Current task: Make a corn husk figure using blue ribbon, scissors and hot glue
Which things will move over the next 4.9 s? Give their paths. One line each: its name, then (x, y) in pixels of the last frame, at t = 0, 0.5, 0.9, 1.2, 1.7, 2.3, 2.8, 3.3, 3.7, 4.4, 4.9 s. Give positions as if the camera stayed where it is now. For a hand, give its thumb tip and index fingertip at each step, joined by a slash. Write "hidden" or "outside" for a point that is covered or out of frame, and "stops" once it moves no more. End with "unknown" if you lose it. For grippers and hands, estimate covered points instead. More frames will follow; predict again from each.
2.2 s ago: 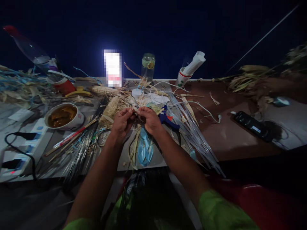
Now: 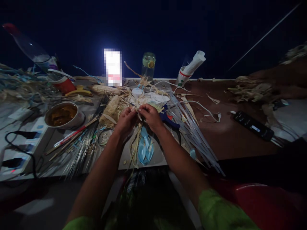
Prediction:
pale corn husk strip: (138, 112) (139, 109) (137, 109) (136, 109) (137, 110) (133, 109) (135, 109) (126, 112) (129, 108) (130, 108) (134, 107)
left hand: (137, 109)/(135, 112) (135, 109)/(136, 108) (138, 109)/(137, 111) (137, 109)/(136, 111) (137, 109)/(136, 111) (131, 107)/(129, 111) (134, 108)/(132, 111) (122, 105)/(118, 110) (125, 106)/(122, 110) (133, 108)/(131, 114) (131, 108)/(134, 109)
right hand: (139, 109)/(139, 110) (140, 108)/(141, 109) (138, 110)/(138, 111) (137, 110)/(139, 112) (138, 108)/(140, 111) (140, 105)/(138, 109) (139, 109)/(141, 111) (165, 94)/(160, 101) (149, 102)/(148, 101) (131, 108)/(132, 108) (135, 106)/(138, 109)

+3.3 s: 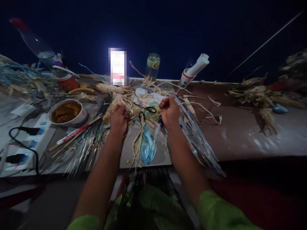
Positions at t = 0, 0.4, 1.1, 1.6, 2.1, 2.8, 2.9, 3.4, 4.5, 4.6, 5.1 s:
pale corn husk strip: (130, 111) (134, 107) (135, 107) (139, 106) (142, 109) (144, 110) (143, 110) (144, 110) (146, 109) (147, 108) (154, 110)
left hand: (127, 104)/(122, 109) (130, 105)/(127, 109) (138, 108)/(135, 113) (136, 107)/(138, 108) (139, 109)/(140, 111) (144, 111)/(143, 110) (144, 111)/(143, 111) (143, 112)/(142, 112) (143, 113)/(142, 116) (144, 113)/(143, 117) (146, 116)/(143, 120)
right hand: (170, 95)/(165, 102) (153, 102)/(153, 101) (135, 107)/(136, 107) (140, 105)/(142, 108) (146, 101)/(148, 101) (144, 104)/(145, 105) (143, 105)/(143, 107) (144, 105)/(144, 108) (148, 99)/(149, 103) (151, 98)/(151, 102) (165, 94)/(164, 96)

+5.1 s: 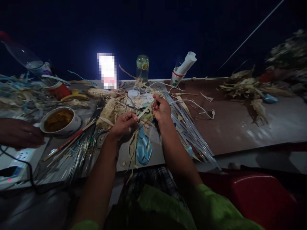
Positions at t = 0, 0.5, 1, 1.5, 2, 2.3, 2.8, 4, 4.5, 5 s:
pale corn husk strip: (145, 111) (144, 106) (125, 102) (126, 103) (127, 99) (124, 98) (120, 100) (114, 100) (116, 96) (117, 95)
black-handled scissors: (139, 111) (139, 111) (135, 109) (135, 108) (129, 106) (122, 107) (119, 108) (157, 93) (134, 110) (135, 112)
left hand: (138, 118)/(136, 121) (127, 114)/(125, 117) (126, 108)/(125, 109) (127, 108)/(125, 109) (128, 109)/(126, 106) (123, 107)/(121, 105) (122, 107)/(119, 107) (115, 106)/(111, 106) stops
right hand: (156, 94)/(154, 97) (165, 94)/(163, 96) (142, 111)/(139, 110) (143, 109)/(139, 106) (140, 104)/(135, 99) (132, 108)/(131, 101) (131, 112)/(124, 103) (156, 91)/(150, 93) (134, 116)/(132, 115) (134, 117)/(133, 116)

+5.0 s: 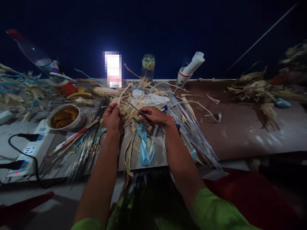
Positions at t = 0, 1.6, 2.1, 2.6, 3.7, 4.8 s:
pale corn husk strip: (122, 95) (135, 116) (135, 117) (135, 117) (139, 110) (122, 105)
black-handled scissors: (140, 112) (141, 112) (142, 115) (143, 115) (147, 100) (128, 112)
right hand: (138, 117)/(137, 116) (143, 118)/(141, 118) (144, 121)/(143, 121) (145, 121)/(144, 121) (140, 103)/(144, 97) (127, 120)/(127, 115)

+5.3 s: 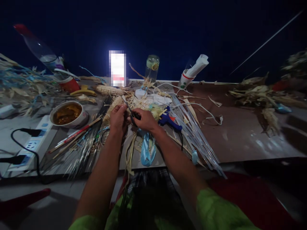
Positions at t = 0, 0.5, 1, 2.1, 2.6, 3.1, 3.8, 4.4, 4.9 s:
pale corn husk strip: (125, 103) (125, 104) (127, 109) (131, 109) (142, 112) (139, 109) (141, 110) (139, 110) (135, 108)
black-handled scissors: (131, 111) (131, 111) (133, 114) (139, 110) (150, 102) (151, 100) (150, 100) (150, 102) (145, 103)
left hand: (127, 106)/(124, 109) (127, 107)/(123, 109) (126, 107)/(122, 109) (131, 110)/(128, 111) (138, 113)/(136, 114) (136, 110)/(133, 112) (138, 111)/(135, 113) (138, 108)/(135, 110) (132, 105)/(128, 109)
right hand: (129, 118)/(130, 114) (129, 118)/(129, 115) (130, 118)/(131, 116) (133, 112)/(134, 109) (143, 105)/(147, 101) (144, 104)/(147, 99) (143, 105)/(147, 99) (143, 104)/(148, 99) (138, 105)/(143, 100)

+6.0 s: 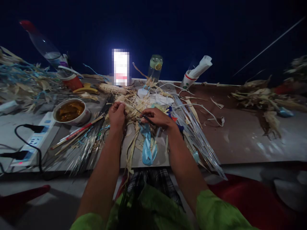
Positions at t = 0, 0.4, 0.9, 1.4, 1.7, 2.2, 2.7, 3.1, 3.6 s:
pale corn husk strip: (130, 110) (130, 110) (130, 107) (136, 109) (137, 108) (136, 108) (143, 106) (145, 109) (147, 110)
black-handled scissors: (142, 114) (142, 114) (145, 109) (140, 109) (142, 115) stops
left hand: (125, 104)/(123, 105) (126, 104)/(123, 105) (127, 104)/(123, 106) (134, 106)/(131, 107) (135, 106)/(132, 107) (135, 105)/(132, 107) (129, 101)/(136, 102) (141, 111)/(142, 109) (143, 115)/(144, 113)
right hand: (141, 122)/(140, 119) (141, 122)/(139, 118) (142, 115)/(142, 111) (144, 112)/(141, 106) (142, 115)/(140, 108) (138, 107)/(138, 110) (150, 104)/(151, 107) (149, 110)/(151, 111) (151, 112)/(152, 114)

